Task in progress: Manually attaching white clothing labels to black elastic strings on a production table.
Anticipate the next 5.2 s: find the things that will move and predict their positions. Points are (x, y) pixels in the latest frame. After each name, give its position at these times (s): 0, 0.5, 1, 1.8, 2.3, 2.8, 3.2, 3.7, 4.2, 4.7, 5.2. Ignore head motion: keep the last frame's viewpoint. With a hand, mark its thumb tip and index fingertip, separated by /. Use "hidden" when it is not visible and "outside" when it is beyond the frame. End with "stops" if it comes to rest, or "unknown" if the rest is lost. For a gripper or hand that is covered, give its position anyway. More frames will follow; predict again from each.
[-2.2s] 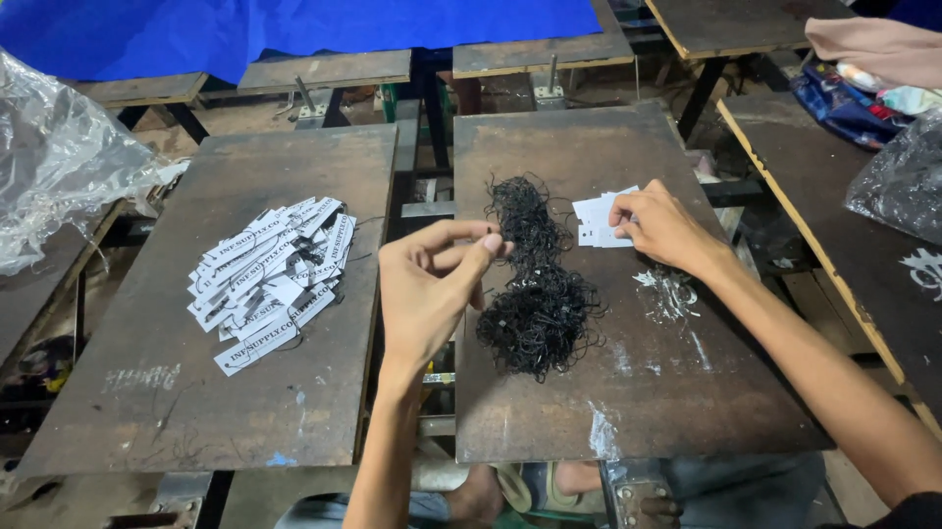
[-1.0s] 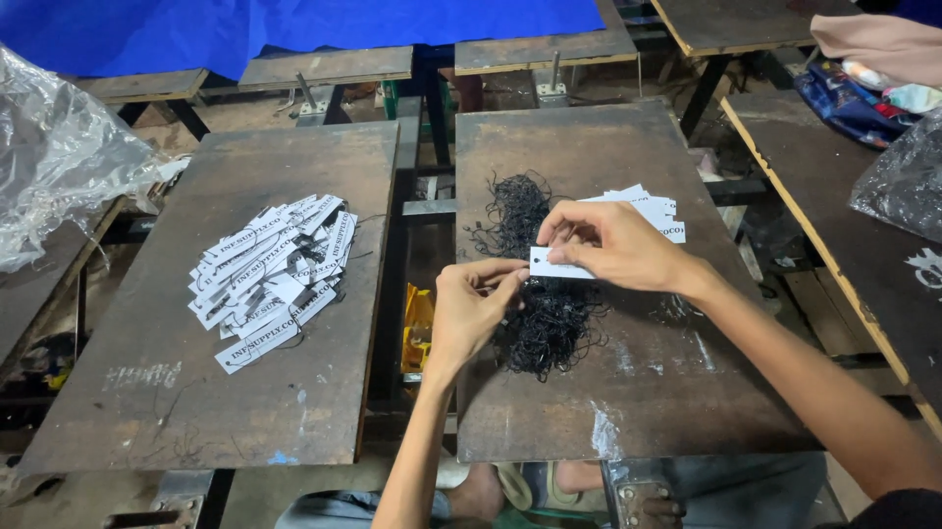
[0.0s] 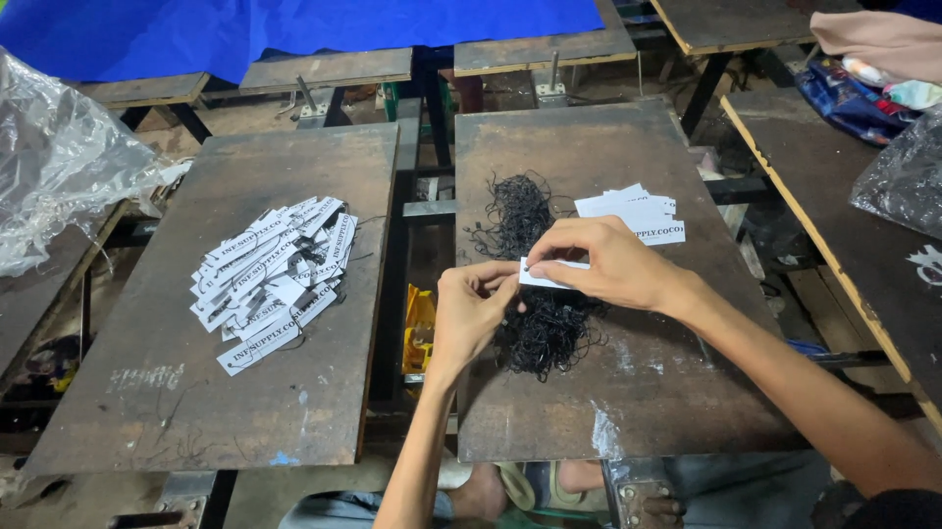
white clothing label: (562, 272) (560, 270) (537, 266) (527, 259) (497, 228) (525, 267) (479, 244) (276, 241) (242, 260) stops
black elastic string: (523, 269) (520, 266) (499, 239) (520, 206) (497, 264) (509, 228) (471, 257) hidden hidden hidden hidden
left hand: (523, 278)/(537, 267) (507, 277)/(522, 264) (490, 270)/(497, 274) (480, 266)/(486, 271) (460, 243)/(466, 243) (477, 263)/(487, 268) (433, 258)/(446, 264) (246, 265)/(248, 264) (201, 301)/(199, 305) (264, 298)/(263, 302) (390, 277)/(395, 279)
right hand: (532, 268)/(531, 265) (529, 264)/(523, 262) (514, 209)/(511, 206) (564, 140)/(563, 149) (546, 289)/(544, 288) (547, 188)/(545, 189) (514, 279)/(512, 279) (518, 279)/(517, 274) (571, 222)/(570, 213) (498, 279)/(503, 279) (495, 286)/(506, 281)

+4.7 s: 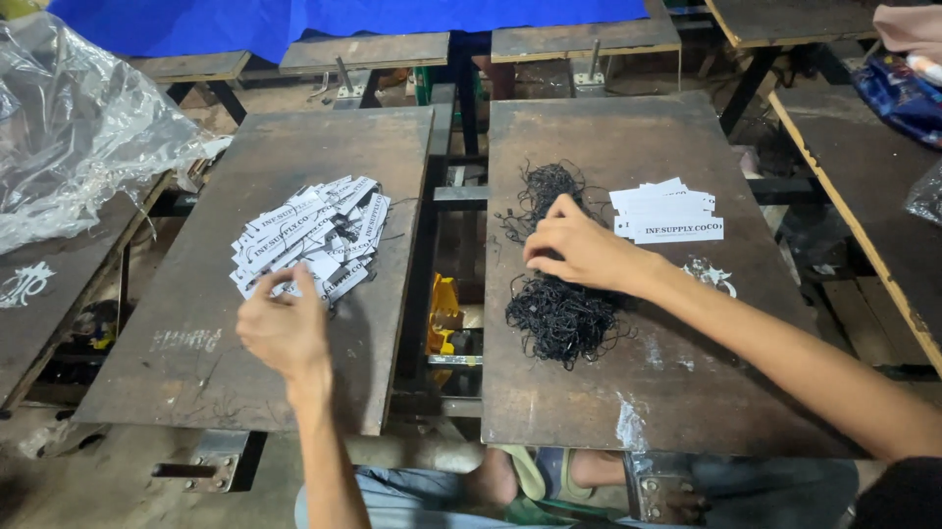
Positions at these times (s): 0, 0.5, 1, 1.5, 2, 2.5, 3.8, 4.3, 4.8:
black elastic string: hidden hidden hidden hidden (538, 237) (595, 195) (608, 240) (587, 247) (586, 250)
left hand: (300, 272)/(299, 275) (425, 257)/(429, 259) (467, 261)/(468, 266) (466, 264)/(468, 269) (514, 272)/(521, 256) (574, 293)/(580, 279) (610, 248)/(607, 234) (585, 247)/(588, 238) (584, 247)/(587, 243)
right hand: (530, 267)/(535, 266) (525, 274)/(535, 270) (520, 280)/(528, 277) (528, 275)/(537, 274) (534, 216)/(552, 212) (633, 112)/(635, 113) (612, 233)/(623, 230) (661, 236)/(661, 216) (669, 229)/(670, 219)

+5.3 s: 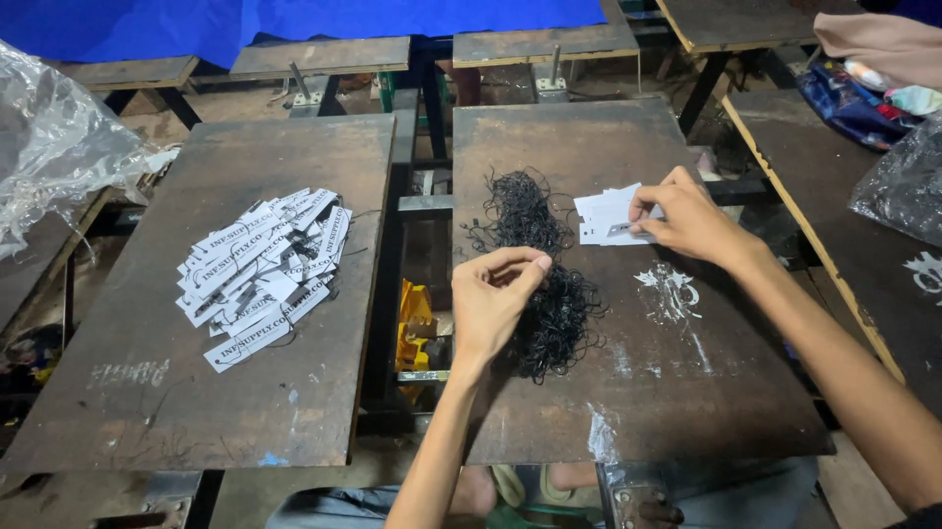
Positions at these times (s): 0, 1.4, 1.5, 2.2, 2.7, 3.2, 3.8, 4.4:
white clothing label: (626, 229) (592, 258) (592, 258) (583, 259) stops
black elastic string: (549, 263) (548, 262) (550, 261) (547, 254) (568, 217) (596, 187) (583, 193) (583, 201)
left hand: (548, 261)/(548, 253) (545, 261)/(556, 252) (543, 259)/(556, 250) (543, 260)/(550, 252) (538, 260)/(536, 269) (529, 265)/(532, 276) (533, 258)/(536, 264) (530, 258)/(532, 264)
right hand: (641, 232)/(642, 228) (569, 253)/(571, 244) (571, 253)/(571, 244) (559, 250)/(554, 251) (609, 189)/(601, 176) (660, 111)/(669, 108) (640, 138)/(640, 131) (640, 158)/(640, 146)

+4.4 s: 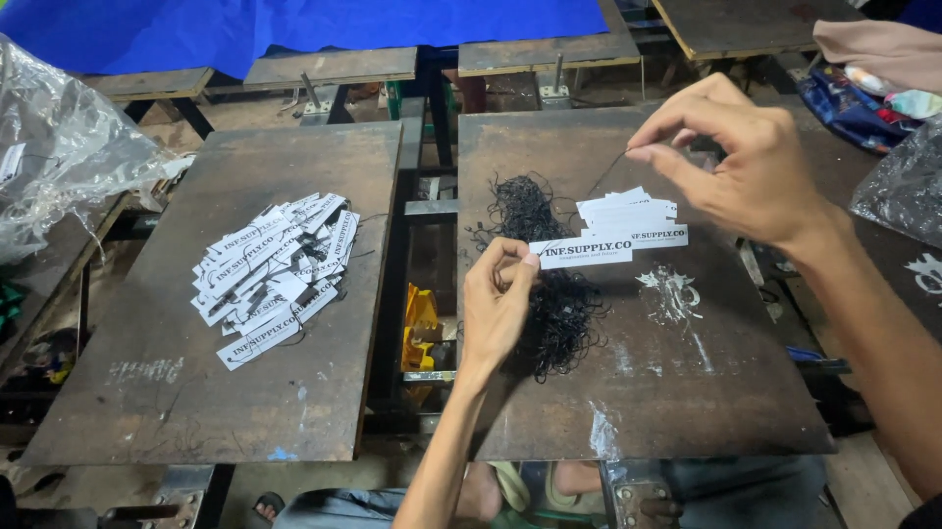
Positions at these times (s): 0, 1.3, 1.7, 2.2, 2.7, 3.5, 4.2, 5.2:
white clothing label: (581, 251) (580, 251) (586, 247) (588, 229) (601, 209) (569, 232) (555, 234) (508, 241)
black elastic string: (583, 201) (611, 179) (571, 222) (546, 241) (568, 210) (551, 221) (573, 190) (496, 239)
left hand: (532, 256)/(535, 262) (534, 260)/(534, 273) (536, 259)/(540, 260) (541, 270)/(543, 261) (513, 284)/(516, 255) (526, 238)/(526, 229) (503, 242)/(503, 226) (460, 244)/(468, 238)
right hand: (637, 159)/(637, 148) (686, 111)/(688, 108) (627, 205)/(624, 198) (604, 213)/(600, 205) (616, 194)/(615, 183) (602, 216)/(598, 204) (649, 143)/(645, 145) (559, 237)/(552, 229)

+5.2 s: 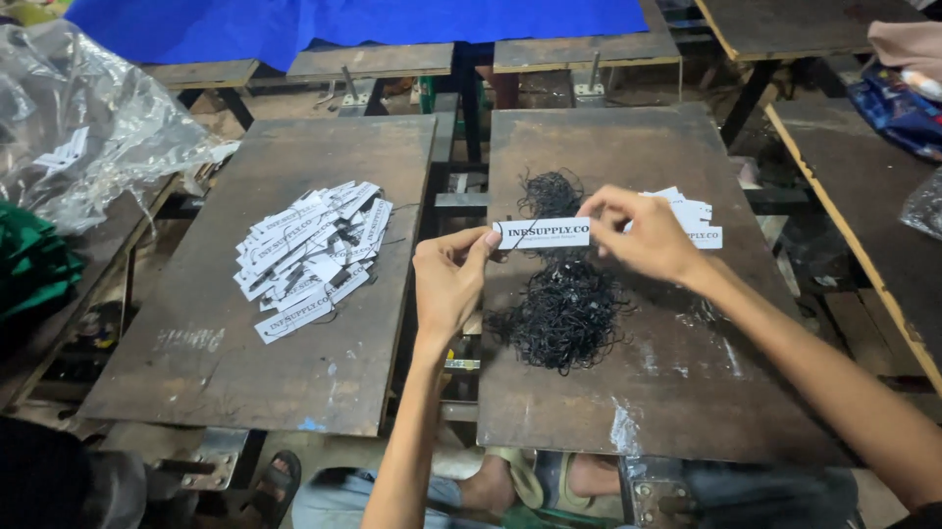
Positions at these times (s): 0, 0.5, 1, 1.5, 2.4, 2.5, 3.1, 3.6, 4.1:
white clothing label: (542, 232) (363, 207) (286, 229) (284, 227) hidden hidden hidden hidden hidden
black elastic string: hidden hidden hidden (622, 284) (638, 252) (638, 249) (650, 237) (610, 267) (626, 293)
left hand: (495, 234)/(503, 228) (337, 225)/(349, 227) (250, 236)/(247, 244) (312, 227)/(314, 236) (596, 261)/(603, 251) (620, 286)/(629, 272) (646, 252)/(666, 323) (592, 215)/(594, 208) (610, 230)/(616, 218)
right hand: (592, 233)/(585, 224) (561, 265)/(557, 256) (618, 241)/(614, 235) (630, 278)/(628, 283) (661, 227)/(661, 231) (665, 213)/(667, 218) (672, 215)/(677, 218) (629, 321)/(637, 321) (638, 375)/(645, 376)

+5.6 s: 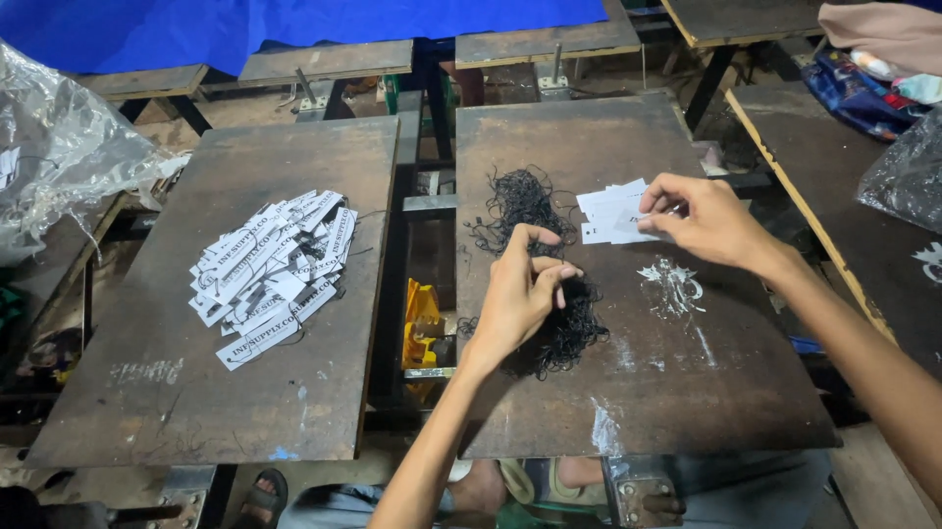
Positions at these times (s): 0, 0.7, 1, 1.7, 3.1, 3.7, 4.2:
white clothing label: (629, 219) (600, 268) (598, 274) (604, 265) (606, 270) (584, 275) (580, 274)
black elastic string: (567, 260) (568, 266) (570, 267) (561, 262) (602, 193) (585, 213) (605, 183)
left hand: (567, 268)/(557, 246) (570, 274)/(561, 252) (565, 273)/(564, 268) (560, 260)/(570, 250) (557, 256)/(559, 270) (537, 250)/(539, 269) (532, 255)/(533, 273)
right hand: (649, 226)/(645, 214) (584, 257)/(570, 258) (578, 267)/(572, 267) (579, 256)/(572, 237) (655, 126)/(657, 128) (630, 174)/(627, 173) (658, 139)/(657, 138)

